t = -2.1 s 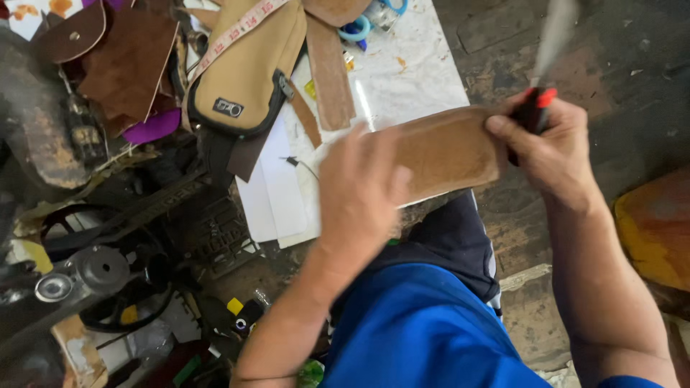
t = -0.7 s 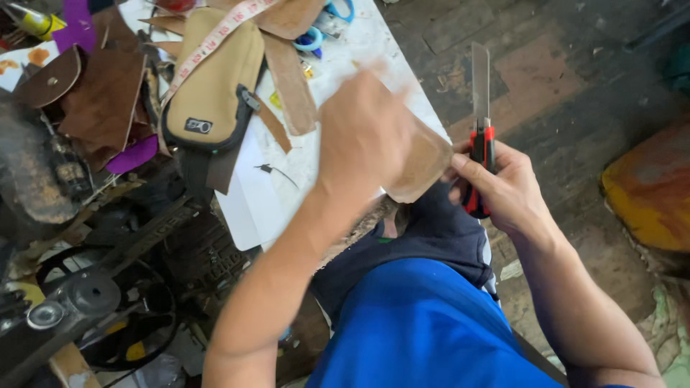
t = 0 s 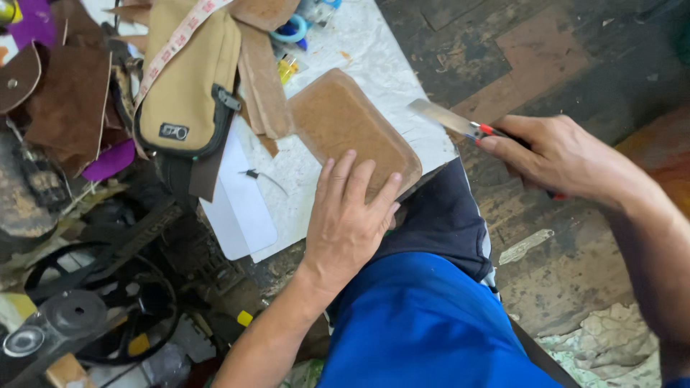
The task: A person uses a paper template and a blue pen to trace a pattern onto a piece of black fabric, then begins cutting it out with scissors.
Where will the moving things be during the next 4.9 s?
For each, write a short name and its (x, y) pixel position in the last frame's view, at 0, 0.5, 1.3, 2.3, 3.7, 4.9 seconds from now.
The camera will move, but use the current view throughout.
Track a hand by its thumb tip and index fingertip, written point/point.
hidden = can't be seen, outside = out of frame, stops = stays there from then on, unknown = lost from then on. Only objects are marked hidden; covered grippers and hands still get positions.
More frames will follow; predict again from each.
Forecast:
rounded rectangular tan leather piece: (354, 135) (374, 117) (390, 103) (390, 99) (384, 98) (385, 95)
red and black utility knife: (485, 131) (492, 101) (482, 156) (480, 151) (474, 139) (475, 139)
left hand: (397, 203)/(396, 184) (409, 177)/(427, 165) (430, 173)/(446, 161) (432, 174)/(446, 157) (430, 168)/(443, 157) (437, 166)/(448, 147)
right hand: (483, 147)/(503, 169) (482, 129)/(504, 125) (474, 169)/(512, 177) (469, 166)/(513, 171) (465, 151)/(509, 159) (465, 153)/(511, 155)

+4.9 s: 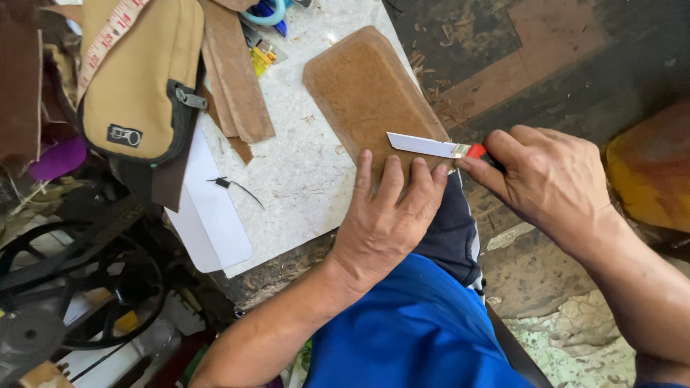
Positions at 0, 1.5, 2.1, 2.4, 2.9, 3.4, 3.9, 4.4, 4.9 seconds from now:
rounded rectangular tan leather piece: (374, 102) (374, 103) (372, 97) (374, 99) (374, 100) (376, 105) (375, 106) (377, 119) (370, 125)
red and black utility knife: (474, 152) (479, 148) (474, 141) (472, 139) (463, 131) (483, 71) (460, 91) (478, 95) (473, 100)
left hand: (429, 188)/(443, 169) (426, 186)/(444, 169) (426, 184)/(444, 167) (426, 183)/(444, 168) (426, 183)/(443, 167) (425, 190)/(443, 172) (420, 198)/(437, 183) (413, 204)/(434, 185) (409, 207)/(431, 187)
right hand: (462, 167)/(513, 173) (468, 164)/(513, 170) (462, 156)/(508, 163) (459, 157)/(506, 159) (449, 149)/(499, 151) (470, 87)/(506, 110) (433, 128)/(439, 126) (429, 133)/(442, 137) (421, 136)/(440, 145)

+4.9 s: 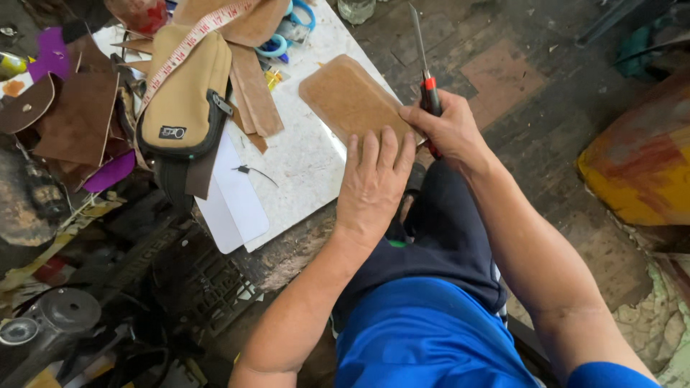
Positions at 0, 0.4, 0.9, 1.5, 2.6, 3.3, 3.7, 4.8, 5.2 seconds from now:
rounded rectangular tan leather piece: (357, 109) (361, 106) (363, 104) (362, 95) stops
red and black utility knife: (429, 83) (433, 84) (434, 83) (452, 125) (439, 119) (436, 117) (440, 114) (433, 112) (428, 110)
left hand: (396, 164)/(410, 141) (396, 163)/(410, 143) (398, 162)/(412, 142) (401, 153)/(419, 127) (407, 151)/(416, 125) stops
right hand: (398, 118)/(413, 123) (404, 114)/(415, 121) (417, 104)/(429, 117) (444, 139)/(480, 138) (430, 134)/(471, 129) (427, 132)/(469, 127) (430, 127)/(471, 125) (423, 126)/(463, 121) (419, 124)/(462, 120)

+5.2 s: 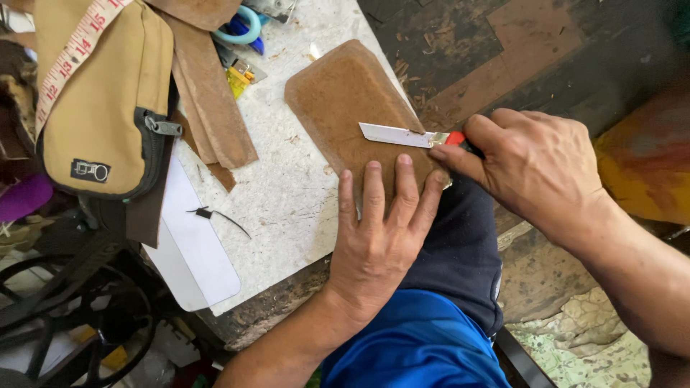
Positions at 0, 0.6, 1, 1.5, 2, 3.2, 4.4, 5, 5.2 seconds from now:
rounded rectangular tan leather piece: (364, 121) (365, 119) (367, 120) (366, 118) (368, 120) (374, 137) stops
red and black utility knife: (454, 138) (467, 143) (455, 139) (459, 136) (449, 123) (468, 150) (473, 149) (464, 143) (454, 139)
right hand: (439, 158)/(497, 160) (451, 161)/(512, 164) (440, 159)/(496, 158) (443, 155)/(500, 156) (428, 143)/(489, 143) (453, 168)/(511, 174) (459, 168)/(513, 171) (449, 163)/(503, 163) (437, 159)/(491, 157)

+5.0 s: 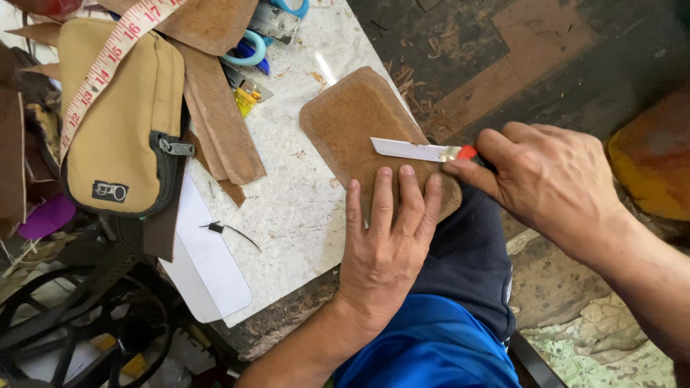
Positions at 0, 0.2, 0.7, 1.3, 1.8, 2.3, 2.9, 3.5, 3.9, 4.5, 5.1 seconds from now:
red and black utility knife: (466, 153) (456, 149) (465, 150) (470, 151) (453, 148) (460, 146) (458, 145) (455, 140) (455, 135) (442, 125) (429, 79)
right hand: (451, 173)/(506, 171) (439, 170)/(494, 166) (447, 170)/(506, 172) (454, 168)/(509, 171) (438, 168)/(491, 166) (445, 164)/(500, 167) (444, 162)/(499, 165) (439, 158)/(491, 160) (441, 154)/(493, 155) (424, 144)/(483, 145) (417, 91)/(473, 105)

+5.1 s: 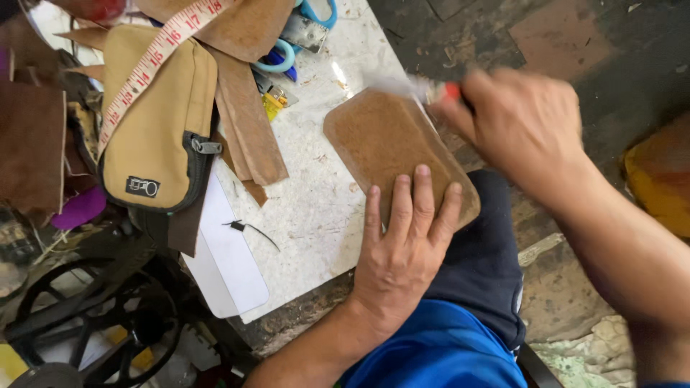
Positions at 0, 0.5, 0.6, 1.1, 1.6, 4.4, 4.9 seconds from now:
rounded rectangular tan leather piece: (400, 161) (401, 170) (400, 169) (396, 170) (409, 170) outside outside
red and black utility knife: (448, 93) (489, 130) (487, 138) (486, 123) (452, 52) (326, 105) (332, 101)
left hand: (439, 224)/(457, 191) (435, 234)/(451, 211) (434, 233)/(451, 211) (431, 237)/(448, 215) (436, 243)/(452, 217) (395, 106)/(399, 99) outside
right hand: (436, 103)/(491, 119) (452, 168)/(460, 171) (454, 174)/(460, 172) (446, 166)/(457, 156) (419, 109)/(430, 106) (333, 131)/(326, 119) (340, 132)/(332, 115)

